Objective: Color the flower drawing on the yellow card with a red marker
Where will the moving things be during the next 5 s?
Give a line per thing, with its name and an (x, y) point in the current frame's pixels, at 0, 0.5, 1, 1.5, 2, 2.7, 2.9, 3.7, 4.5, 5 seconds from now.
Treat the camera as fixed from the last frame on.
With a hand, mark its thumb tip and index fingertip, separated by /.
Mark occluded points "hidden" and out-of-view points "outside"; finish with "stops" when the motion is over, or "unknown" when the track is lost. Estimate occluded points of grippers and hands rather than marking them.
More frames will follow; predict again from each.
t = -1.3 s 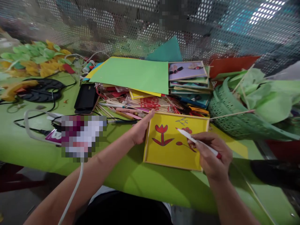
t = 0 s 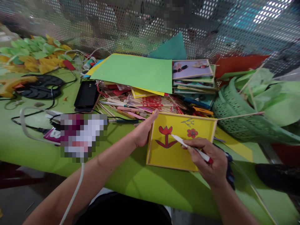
yellow card with flower drawing: (181, 142) (181, 142) (180, 142) (180, 142) (174, 134) (165, 140) (162, 144) (152, 156) (163, 150) (162, 150)
red marker with white barrel: (192, 149) (192, 148) (190, 147) (191, 147) (211, 139) (205, 153) (198, 156) (206, 170) (201, 137) (180, 173)
left hand: (158, 109)/(170, 117) (158, 110)/(170, 118) (159, 111)/(172, 118) (160, 110)/(173, 120) (155, 106)/(168, 114) (144, 109)/(145, 104) (145, 126)/(142, 110) (125, 182)/(128, 187) (147, 174)/(147, 178) (143, 185)/(151, 177)
right hand: (189, 148)/(185, 145) (188, 147)/(185, 144) (188, 146)/(185, 143) (188, 146)/(185, 142) (211, 143)/(210, 133) (198, 150)/(198, 145) (194, 154)/(191, 151) (204, 167)/(200, 163) (210, 139)/(202, 135) (169, 166)/(170, 164)

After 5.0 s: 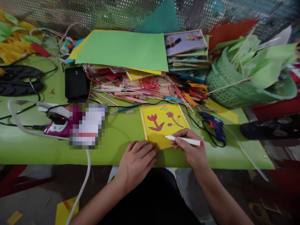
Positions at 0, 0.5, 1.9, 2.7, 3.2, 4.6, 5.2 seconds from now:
right hand: (174, 137)/(175, 136) (170, 139)/(174, 140) (172, 137)/(176, 138) (170, 137)/(174, 139) (171, 138)/(175, 140) (172, 139)/(176, 142) (171, 141)/(175, 144)

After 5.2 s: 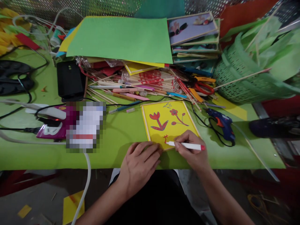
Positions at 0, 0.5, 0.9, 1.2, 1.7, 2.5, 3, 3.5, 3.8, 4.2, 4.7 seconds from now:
red marker with white barrel: (186, 145) (187, 146) (190, 143) (188, 143) (192, 144) (195, 138) (195, 139) (193, 139) (193, 140) (195, 138) (195, 141)
right hand: (175, 142)/(180, 145) (176, 142)/(180, 146) (179, 138)/(183, 141) (178, 139)/(183, 143) (180, 138)/(185, 143) (186, 134)/(188, 134) (184, 136)/(188, 138) (182, 136)/(187, 139) (182, 137)/(187, 139) (185, 134)/(189, 136) (185, 137)/(189, 141)

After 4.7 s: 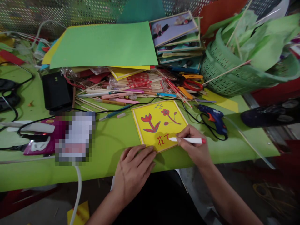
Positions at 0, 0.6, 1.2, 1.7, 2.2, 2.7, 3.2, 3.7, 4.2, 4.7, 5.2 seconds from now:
red marker with white barrel: (187, 140) (185, 137) (189, 139) (189, 135) (189, 135) (191, 137) (191, 137) (191, 135) (198, 132) (192, 131) (196, 132)
right hand: (177, 137)/(182, 140) (175, 135)/(180, 137) (178, 137)/(183, 140) (179, 133)/(184, 135) (180, 132)/(184, 135) (181, 133)/(185, 136) (180, 134)/(185, 136) (181, 132)/(185, 135) (185, 130)/(189, 131) (182, 130)/(187, 131) (185, 130)/(189, 132)

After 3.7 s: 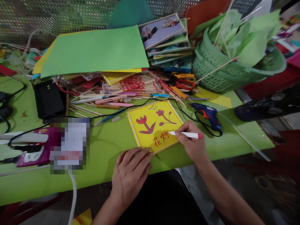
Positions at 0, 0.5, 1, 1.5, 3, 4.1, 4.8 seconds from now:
red marker with white barrel: (186, 134) (192, 131) (187, 130) (191, 131) (192, 131) (195, 128) (195, 130)
right hand: (176, 132)/(180, 134) (180, 129)/(184, 130) (177, 130)/(182, 131) (180, 129)/(184, 131) (182, 129)/(186, 130) (184, 125)/(189, 127) (184, 127)/(189, 130)

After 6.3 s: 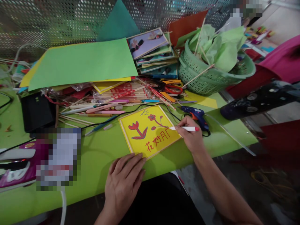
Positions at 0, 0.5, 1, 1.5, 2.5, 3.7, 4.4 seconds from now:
right hand: (175, 126)/(180, 128) (178, 128)/(183, 131) (175, 128)/(180, 130) (175, 128)/(180, 130) (176, 128)/(181, 131) (177, 132)/(181, 134) (179, 129)/(184, 132)

